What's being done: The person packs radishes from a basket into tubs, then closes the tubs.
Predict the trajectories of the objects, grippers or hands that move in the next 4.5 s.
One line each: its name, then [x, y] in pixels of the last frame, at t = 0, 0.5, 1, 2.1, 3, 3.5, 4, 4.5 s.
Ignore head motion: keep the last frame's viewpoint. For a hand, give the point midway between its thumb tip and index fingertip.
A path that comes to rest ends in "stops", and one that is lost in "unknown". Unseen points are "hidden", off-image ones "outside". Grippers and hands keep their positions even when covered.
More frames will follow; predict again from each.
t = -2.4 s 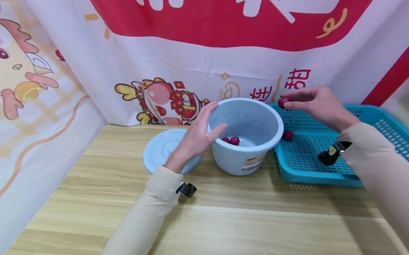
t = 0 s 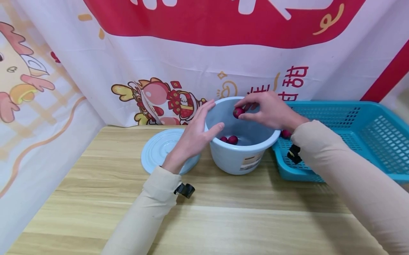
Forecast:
red radish: [238, 113] [238, 112] [239, 131] hidden hidden hidden hidden hidden
right hand: [235, 113] [235, 113] [235, 113] [243, 101] [283, 110] [285, 121] [282, 127] [282, 130]

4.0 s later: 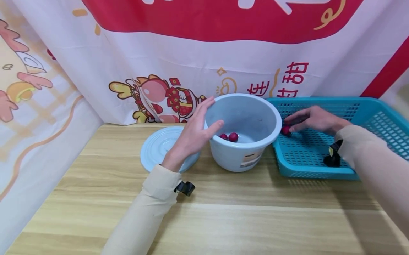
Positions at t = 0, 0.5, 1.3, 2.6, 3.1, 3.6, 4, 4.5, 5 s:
red radish: [286, 130] [286, 129] [289, 116] [256, 96] [239, 106] [237, 112] [238, 114] [242, 142] [242, 142]
right hand: [282, 124] [282, 127] [285, 115] [253, 93] [237, 105] [236, 111] stops

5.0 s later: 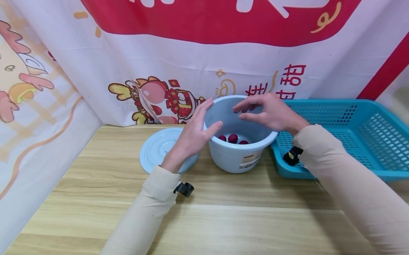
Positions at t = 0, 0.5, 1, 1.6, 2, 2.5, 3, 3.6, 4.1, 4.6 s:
red radish: hidden hidden hidden hidden hidden hidden [283, 124] [283, 103] [272, 94] [254, 93]
right hand: [234, 114] [247, 99] [274, 99] [273, 121] [273, 126] [275, 130] [276, 123] [280, 99] [271, 90] [252, 91]

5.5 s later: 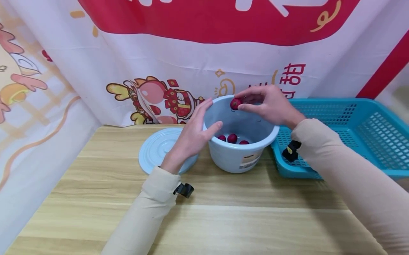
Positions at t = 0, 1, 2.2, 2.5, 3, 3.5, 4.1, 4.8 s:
red radish: [236, 104] [236, 108] [244, 137] stops
right hand: [234, 102] [235, 108] [235, 107] [233, 104] [221, 94] [188, 88] [156, 104] [173, 131]

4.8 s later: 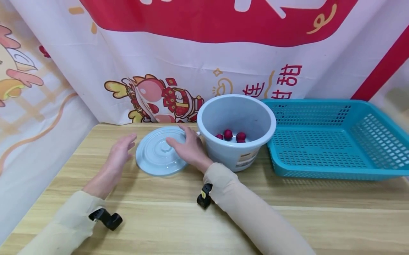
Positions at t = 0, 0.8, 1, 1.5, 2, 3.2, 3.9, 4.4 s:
light blue round tub lid: [164, 150] [164, 151] [164, 151] [164, 151] [163, 150] [148, 106] [228, 110] hidden
left hand: [132, 132] [141, 136] [142, 136] [142, 133] [139, 135] [129, 92] [206, 98] unknown
right hand: [171, 130] [171, 146] [171, 146] [170, 145] [169, 144] [153, 98] [229, 103] unknown

